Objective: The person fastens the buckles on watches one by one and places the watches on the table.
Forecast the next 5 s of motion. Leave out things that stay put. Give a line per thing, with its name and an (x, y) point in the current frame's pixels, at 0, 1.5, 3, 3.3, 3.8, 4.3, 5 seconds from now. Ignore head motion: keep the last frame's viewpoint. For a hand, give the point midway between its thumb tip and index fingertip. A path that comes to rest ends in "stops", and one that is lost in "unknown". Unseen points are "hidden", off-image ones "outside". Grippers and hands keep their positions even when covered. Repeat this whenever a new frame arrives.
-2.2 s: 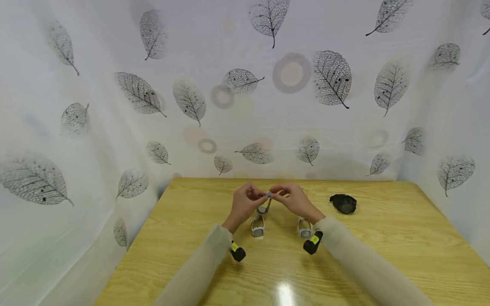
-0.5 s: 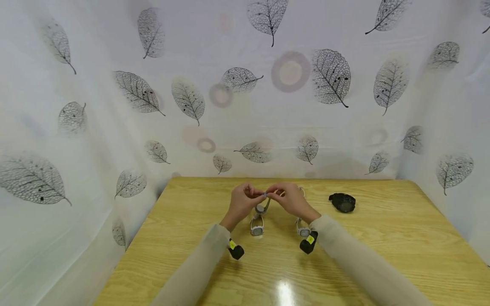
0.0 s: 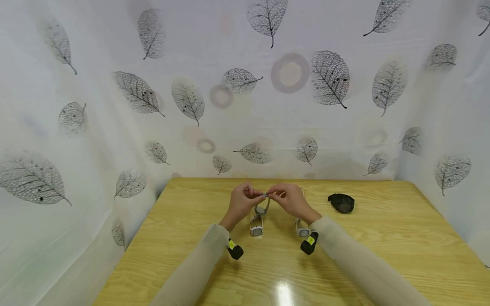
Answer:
grey-strap wristwatch: (261, 207) (261, 193) (264, 198) (261, 195) (259, 193) (258, 197) (256, 198)
left hand: (258, 197) (251, 184) (260, 196) (258, 193) (256, 191) (256, 195) (254, 195)

